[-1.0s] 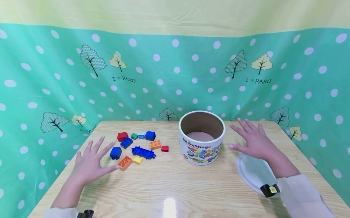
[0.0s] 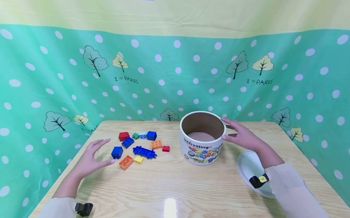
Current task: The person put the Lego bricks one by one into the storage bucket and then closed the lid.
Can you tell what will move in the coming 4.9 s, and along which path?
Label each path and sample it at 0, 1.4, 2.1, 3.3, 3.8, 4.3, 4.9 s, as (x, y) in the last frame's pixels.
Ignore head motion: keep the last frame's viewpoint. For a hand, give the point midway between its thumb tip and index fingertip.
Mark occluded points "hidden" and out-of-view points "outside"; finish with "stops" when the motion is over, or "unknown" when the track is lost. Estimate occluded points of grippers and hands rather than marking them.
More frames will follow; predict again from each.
blue square Lego brick: (117, 153) (117, 153) (115, 153) (124, 140) (133, 134) (148, 131) (164, 126)
left hand: (108, 150) (113, 151) (113, 154) (120, 141) (130, 136) (146, 132) (163, 127)

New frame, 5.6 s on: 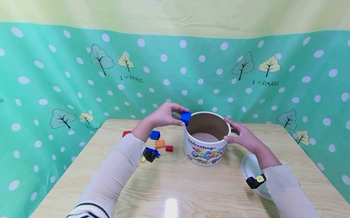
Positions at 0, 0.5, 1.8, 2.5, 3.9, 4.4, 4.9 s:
blue square Lego brick: (186, 118) (196, 113) (199, 119) (200, 135) stops
left hand: (185, 119) (196, 115) (197, 116) (190, 115) (164, 123) (154, 128) (142, 132)

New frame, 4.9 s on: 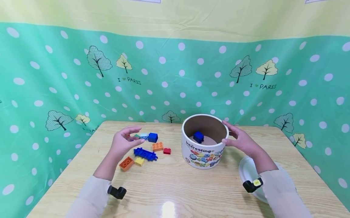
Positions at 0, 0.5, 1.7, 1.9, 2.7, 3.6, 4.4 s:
orange rectangular Lego brick: (126, 164) (126, 164) (126, 164) (126, 164) (127, 162) (147, 146) (159, 136)
left hand: (139, 135) (129, 145) (125, 160) (124, 162) (127, 162) (146, 147) (159, 138)

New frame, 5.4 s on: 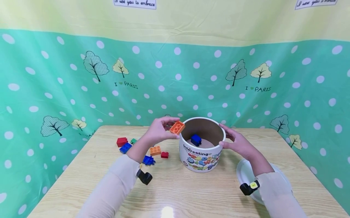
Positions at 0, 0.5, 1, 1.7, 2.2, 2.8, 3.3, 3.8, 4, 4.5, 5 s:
orange rectangular Lego brick: (177, 128) (187, 123) (198, 122) (198, 120) (199, 146) hidden hidden hidden hidden hidden hidden
left hand: (178, 128) (188, 123) (199, 124) (198, 121) (194, 122) (186, 120) (177, 120) (168, 126) (165, 128) (160, 133) (152, 139)

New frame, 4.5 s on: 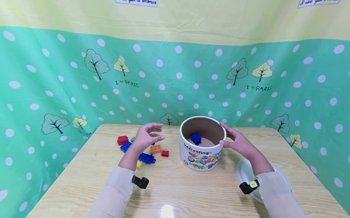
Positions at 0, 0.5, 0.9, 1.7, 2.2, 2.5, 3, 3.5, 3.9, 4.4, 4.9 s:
small yellow Lego brick: (139, 164) (139, 164) (139, 164) (139, 164) (139, 164) (137, 165) (138, 166) (144, 161) (150, 157) (157, 151) (162, 143)
left hand: (161, 132) (153, 138) (143, 143) (135, 155) (135, 164) (134, 165) (134, 167) (139, 162) (146, 158) (153, 152) (159, 145)

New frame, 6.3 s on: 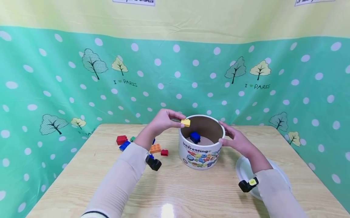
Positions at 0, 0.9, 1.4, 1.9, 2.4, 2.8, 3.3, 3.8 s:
small yellow Lego brick: (186, 122) (200, 118) (203, 116) (202, 118) hidden hidden hidden hidden
left hand: (183, 123) (197, 118) (201, 116) (198, 117) (195, 114) (186, 115) (177, 121) (167, 127)

